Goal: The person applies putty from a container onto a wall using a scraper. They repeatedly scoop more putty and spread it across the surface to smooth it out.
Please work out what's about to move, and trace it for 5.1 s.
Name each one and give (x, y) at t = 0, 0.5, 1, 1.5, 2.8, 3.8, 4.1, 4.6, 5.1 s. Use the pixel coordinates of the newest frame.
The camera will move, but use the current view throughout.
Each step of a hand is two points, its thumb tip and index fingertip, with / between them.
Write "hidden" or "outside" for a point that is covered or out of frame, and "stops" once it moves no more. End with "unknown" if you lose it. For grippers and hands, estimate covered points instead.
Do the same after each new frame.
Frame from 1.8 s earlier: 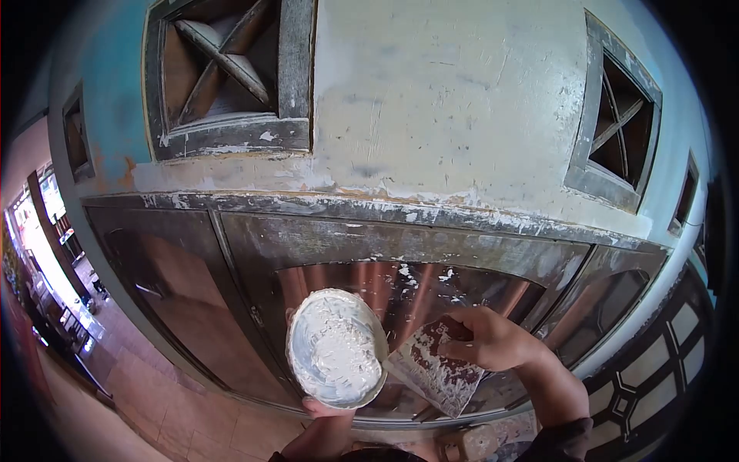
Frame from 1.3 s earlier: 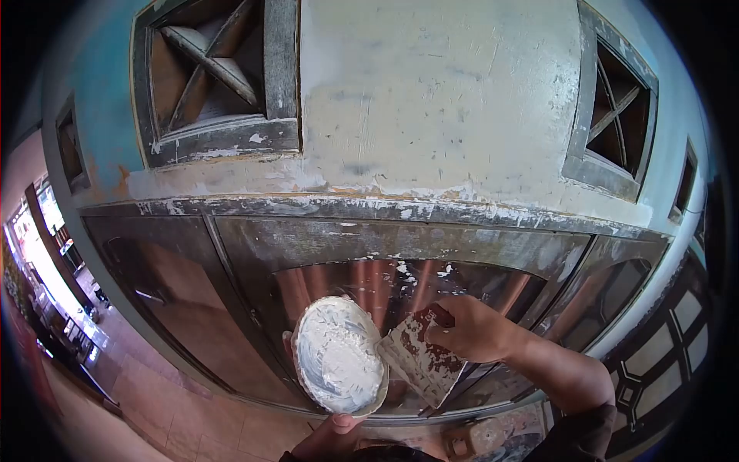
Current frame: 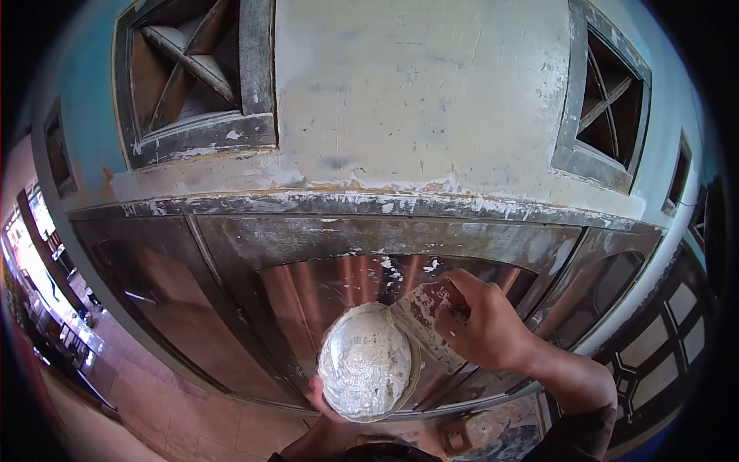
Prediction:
round container of putty: (368, 363) (391, 361) (421, 367) (443, 372) (452, 358) (429, 346) (429, 346) (433, 352) (435, 345)
flat red putty scraper: (434, 322) (452, 310) (460, 305) (457, 307) (466, 335) (481, 290) (470, 309) (461, 305) (453, 316)
left hand: (286, 377)/(325, 338) (316, 349)/(367, 321) (352, 334)/(413, 321) (390, 323)/(444, 321) (414, 318)/(461, 313) (365, 318)/(421, 302) (364, 320)/(419, 301) (367, 324)/(422, 305) (374, 311)/(433, 296)
right hand: (442, 317)/(441, 291) (460, 314)/(455, 281) (473, 308)/(461, 278) (479, 308)/(458, 287) (475, 394)/(462, 385) (489, 289)/(482, 263) (476, 305)/(464, 283) (470, 299)/(459, 277) (463, 309)/(452, 292)

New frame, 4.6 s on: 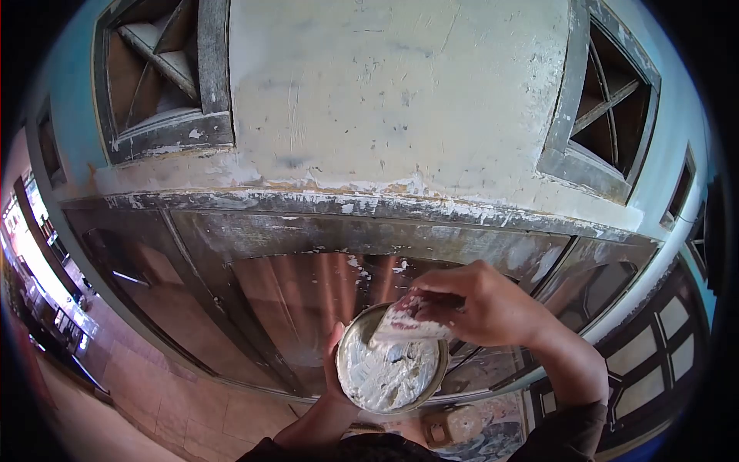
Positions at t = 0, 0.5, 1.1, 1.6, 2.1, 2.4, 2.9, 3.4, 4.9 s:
round container of putty: (391, 359) (393, 352) (358, 344) (332, 342) (338, 351) (336, 348) (324, 335) (327, 332) (423, 325)
flat red putty scraper: (416, 319) (405, 330) (397, 313) (375, 316) (348, 340) (346, 329) (345, 317) (358, 309) (493, 291)
left hand: (327, 324)/(383, 310) (333, 312)/(394, 302) (292, 317)/(346, 294) (260, 320)/(321, 295) (273, 317)/(326, 298) (272, 317)/(325, 296) (253, 307)/(313, 280) (248, 309)/(313, 267) (332, 311)/(401, 270)
right hand: (427, 312)/(416, 289) (417, 323)/(405, 305) (418, 318)/(408, 293) (404, 318)/(400, 293) (369, 346)/(360, 327) (368, 341)/(350, 320) (366, 323)/(348, 292) (381, 311)/(367, 281) (512, 292)/(512, 266)

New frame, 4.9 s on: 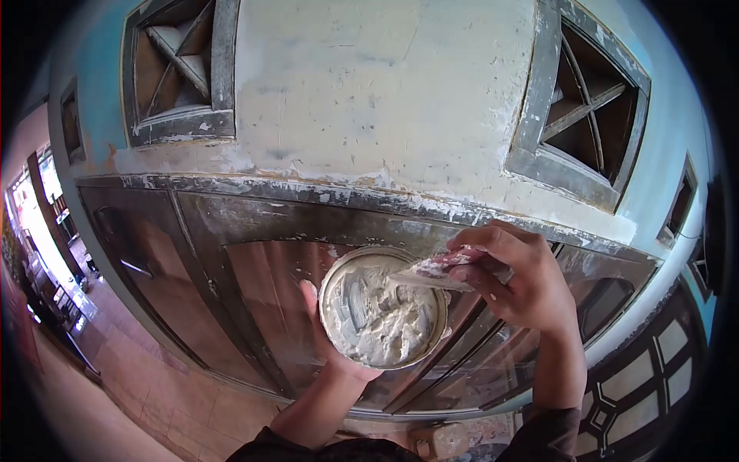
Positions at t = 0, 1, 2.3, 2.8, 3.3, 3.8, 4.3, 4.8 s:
round container of putty: (382, 308) (400, 321) (370, 300) (324, 278) (293, 271) (283, 266) (293, 267) (290, 271)
flat red putty scraper: (439, 270) (460, 276) (463, 187) outside outside outside outside outside
left hand: (300, 285)/(364, 253) (319, 295)/(388, 266) (289, 274)/(377, 244) (249, 258)/(337, 234) (222, 254)/(280, 222) (224, 247)/(282, 217) (230, 263)/(285, 234) (221, 262)/(275, 232)
right hand: (460, 275)/(456, 246) (477, 276)/(472, 251) (483, 186)/(492, 151) outside outside (477, 0)/outside outside outside

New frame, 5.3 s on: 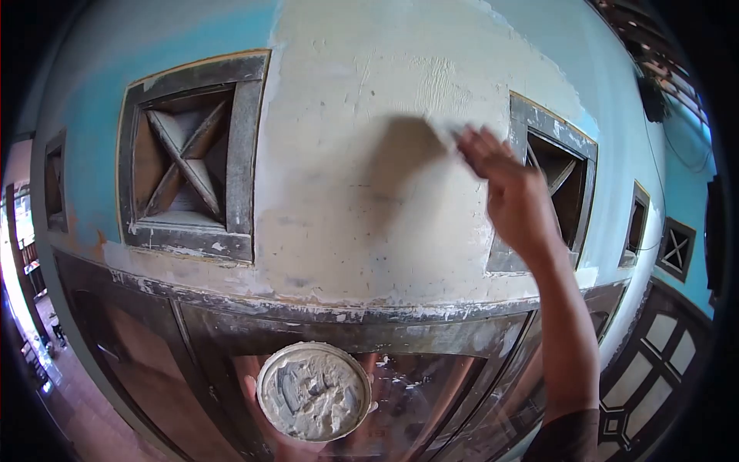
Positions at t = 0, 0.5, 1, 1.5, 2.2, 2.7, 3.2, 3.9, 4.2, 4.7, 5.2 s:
round container of putty: (313, 392) (301, 393) (306, 395) (308, 394) (299, 396) (302, 402) (303, 404) (280, 396) (275, 399) (252, 395) (251, 398)
flat red putty scraper: (456, 141) (449, 161) (449, 103) (464, 70) (456, 123) (406, 312) (452, 221) (442, 90) (394, 309) (424, 41) (368, 285)
left hand: (235, 387)/(284, 359) (238, 380)/(278, 351) (238, 376)/(285, 349) (240, 377)/(290, 350) (236, 380)/(283, 355) (243, 385)/(294, 360) (241, 385)/(288, 359) (218, 381)/(257, 357) (220, 382)/(271, 360) (191, 385)/(233, 360) (189, 389)/(237, 357)
right hand: (495, 173)/(459, 137) (467, 202)/(437, 162) (455, 141)/(432, 101) (502, 111)/(467, 62) (490, 161)/(451, 113) (421, 349)/(393, 316) (472, 258)/(439, 218) (463, 121)/(437, 86) (409, 346)/(380, 317) (455, 71)/(424, 36) (397, 326)/(362, 283)

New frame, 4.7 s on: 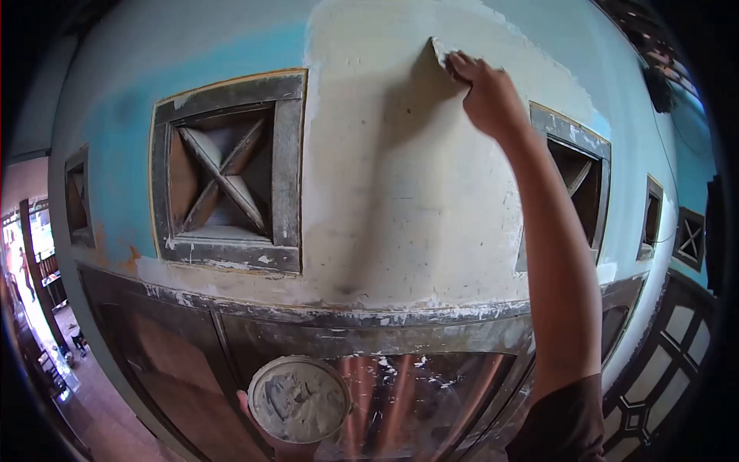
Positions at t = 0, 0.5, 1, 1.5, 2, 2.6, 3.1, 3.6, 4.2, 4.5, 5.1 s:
round container of putty: (299, 400) (297, 403) (300, 400) (298, 399) (300, 396) (312, 391) (278, 399) (278, 399) (281, 401) (295, 397) (332, 392)
flat red putty scraper: (450, 59) (414, 289) (417, 208) (464, 108) (439, 275) (463, 313) (421, 86) (375, 255) (376, 307) (480, 95) (509, 211)
left hand: (237, 393)/(280, 367) (234, 398)/(282, 364) (238, 396)/(282, 368) (237, 394)/(278, 368) (242, 387)/(290, 357) (254, 385)/(304, 354) (219, 401)/(260, 371) (220, 397)/(266, 362) (225, 402)/(277, 365) (233, 400)/(286, 361) (272, 394)/(318, 356)
right hand: (480, 86)/(449, 53) (440, 325)/(409, 287) (426, 244)/(401, 207) (498, 136)/(469, 100) (461, 315)/(435, 289) (474, 346)/(454, 320) (424, 112)/(404, 81) (395, 310)/(364, 266) (384, 344)/(363, 309) (498, 127)/(478, 95) (524, 254)/(504, 219)

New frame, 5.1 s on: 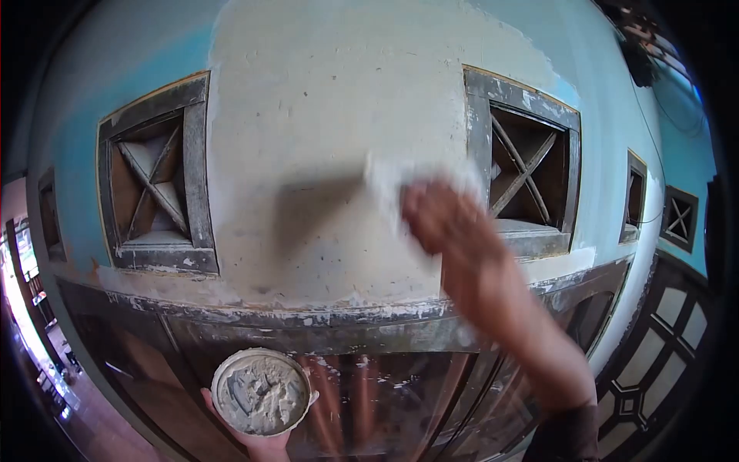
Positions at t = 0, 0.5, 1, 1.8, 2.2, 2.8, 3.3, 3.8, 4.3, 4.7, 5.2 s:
round container of putty: (261, 393) (285, 414) (309, 419) (404, 427) (396, 425) (391, 426) (399, 431) (384, 448) (356, 441) (328, 426) (309, 422)
flat red putty scraper: (418, 194) (419, 310) (442, 209) (458, 376) (444, 404) (460, 384) (452, 387) (430, 386) (412, 397) (339, 419) (312, 426)
left hand: (204, 392)/(246, 356) (227, 416)/(270, 376) (249, 421)/(294, 380) (353, 412)/(412, 394) (338, 419)/(390, 397) (336, 423)/(377, 399) (351, 425)/(377, 404) (331, 438)/(368, 421) (297, 449)/(341, 413) outside/(319, 397) (257, 456)/(287, 389)
right hand: (446, 247)/(407, 205) (424, 349)/(406, 320) (444, 243)/(426, 208) (470, 383)/(465, 376) (468, 414)/(454, 404) (468, 400)/(469, 386) (454, 406)/(458, 385) (436, 398)/(433, 384) (432, 413)/(418, 396) (361, 448)/(334, 422) (338, 456)/(309, 438)

